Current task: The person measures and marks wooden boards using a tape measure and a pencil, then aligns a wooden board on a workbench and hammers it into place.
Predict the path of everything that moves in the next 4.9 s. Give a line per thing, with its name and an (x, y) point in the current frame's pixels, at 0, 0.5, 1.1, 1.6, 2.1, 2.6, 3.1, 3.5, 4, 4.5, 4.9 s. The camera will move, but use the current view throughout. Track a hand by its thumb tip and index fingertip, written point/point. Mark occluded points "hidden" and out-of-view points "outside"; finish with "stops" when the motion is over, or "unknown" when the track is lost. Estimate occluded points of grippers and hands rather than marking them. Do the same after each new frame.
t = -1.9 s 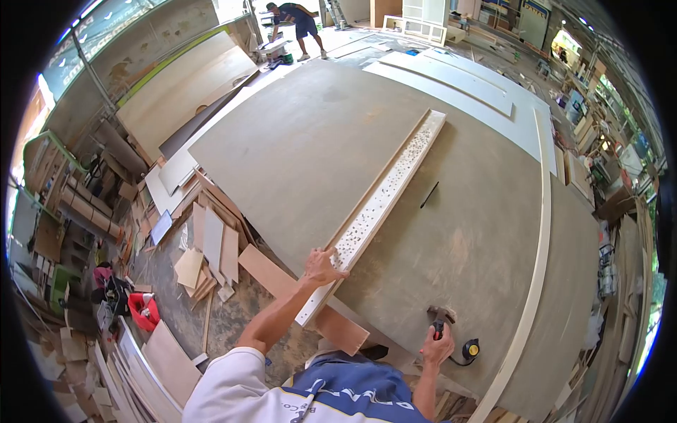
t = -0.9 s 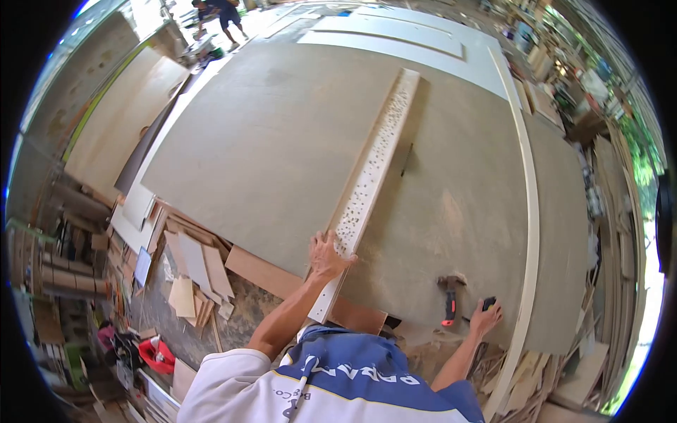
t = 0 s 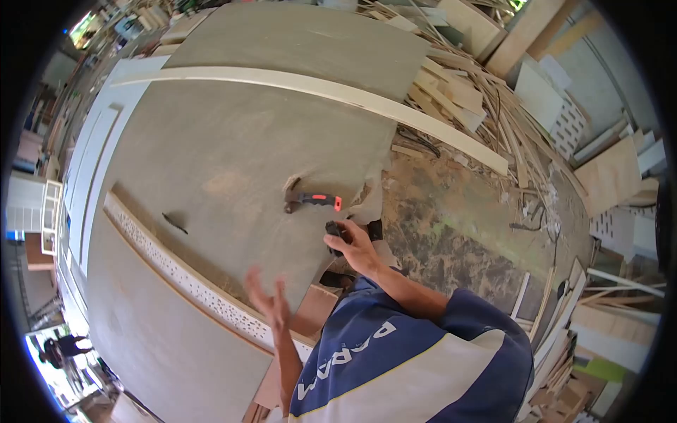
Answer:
black and yellow tape measure: (335, 234) (448, 172) (422, 113) (424, 108) (426, 107) (428, 107) (420, 122) (408, 155) (283, 275) (239, 204) (202, 177)
white speckled board with raised wooden edges: (182, 277) (182, 277) (182, 277) (182, 277) (182, 277) (182, 277) (182, 277) (182, 277) (182, 277) (182, 277) (188, 302)
left hand: (283, 279)/(255, 267) (437, 179)/(449, 167) (426, 123)/(410, 119) (423, 121)/(407, 115) (424, 122)/(409, 118) (426, 123)/(410, 118) (435, 128)/(423, 125) (417, 157)/(413, 155) (273, 272)/(273, 268) (218, 282)/(207, 293) (243, 304)/(220, 326)
right hand: (329, 237)/(331, 228) (460, 174)/(459, 177) (502, 170)/(501, 178) (503, 167)/(502, 175) (504, 167)/(502, 173) (503, 167)/(502, 173) (511, 166)/(508, 168) (439, 125)/(436, 113) (293, 279)/(271, 267) (238, 204)/(236, 200) (202, 178)/(202, 173)

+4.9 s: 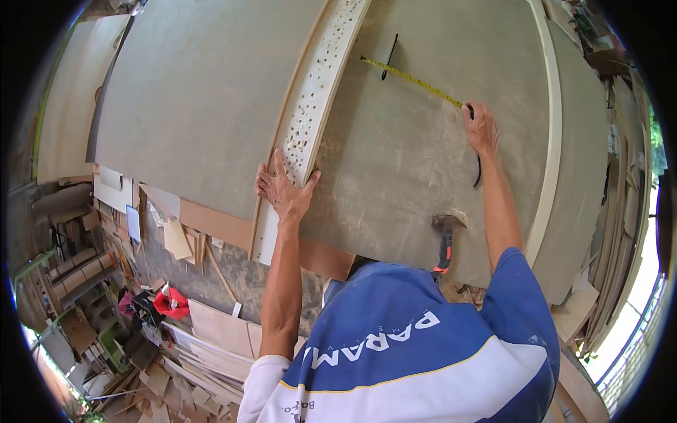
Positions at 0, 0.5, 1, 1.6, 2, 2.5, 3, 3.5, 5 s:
black and yellow tape measure: (470, 112) (461, 99) stops
white speckled board with raised wooden edges: (305, 111) (305, 112) (309, 111) (314, 90) (316, 87) (317, 89) (314, 91) stops
right hand: (465, 107)/(469, 105) (455, 94)/(458, 92) stops

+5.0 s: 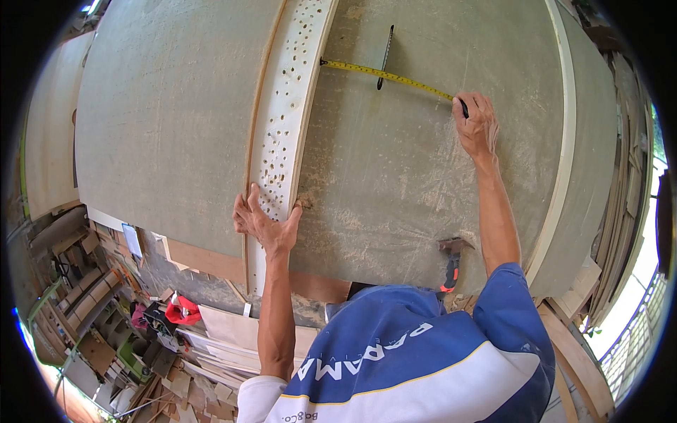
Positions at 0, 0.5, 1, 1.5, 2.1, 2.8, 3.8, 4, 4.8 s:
claw hammer with black and red handle: (453, 263) (453, 263) (453, 263) (453, 263) (453, 263) (453, 263) (453, 263) (453, 263) (339, 267)
black and yellow tape measure: (463, 108) (463, 108) (464, 107) (464, 108) (464, 108) (454, 124) (191, 231) stops
white speckled board with raised wooden edges: (281, 118) (281, 119) (281, 119) (281, 119) (281, 119) (280, 114) (274, 119) (271, 124) (282, 139)
left hand: (295, 209)/(256, 186) (295, 208)/(256, 185) (295, 209)/(256, 186) (295, 208)/(257, 186) (295, 209)/(256, 185) (300, 208)/(255, 189) (302, 205)/(250, 183) (302, 211)/(253, 183) (277, 166)/(249, 132)
right hand: (457, 102)/(460, 98) (458, 101)/(460, 98) (458, 101)/(461, 98) (458, 101)/(461, 98) (458, 101)/(461, 98) (446, 121)/(449, 113) (220, 238)/(207, 225) (416, 238)/(446, 240) (331, 277)/(344, 270)

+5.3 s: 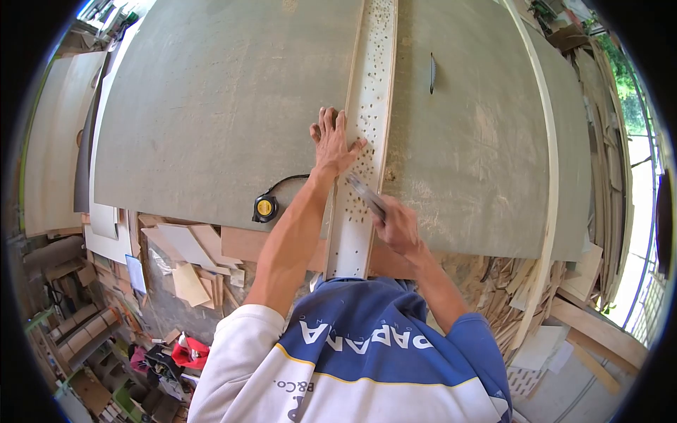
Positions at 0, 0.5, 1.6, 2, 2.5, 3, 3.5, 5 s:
claw hammer with black and red handle: (371, 200) (372, 197) (408, 52) outside outside (397, 2) (399, 141) (384, 88)
white speckled board with raised wooden edges: (369, 119) (371, 118) (371, 78) (373, 75) (371, 74) (371, 74) (372, 95) (368, 96)
left hand: (364, 142)/(341, 111) (363, 142)/(341, 110) (381, 136)/(340, 99) (381, 133)/(340, 99) (382, 131)/(341, 99) (380, 133)/(341, 98) (374, 143)/(340, 111) (368, 159)/(336, 131)
right hand: (377, 211)/(384, 199) (373, 205)/(383, 199) (403, 55)/(408, 67) outside outside/(402, 3) (392, 7)/(405, 15) (396, 148)/(403, 158) (380, 98)/(393, 104)

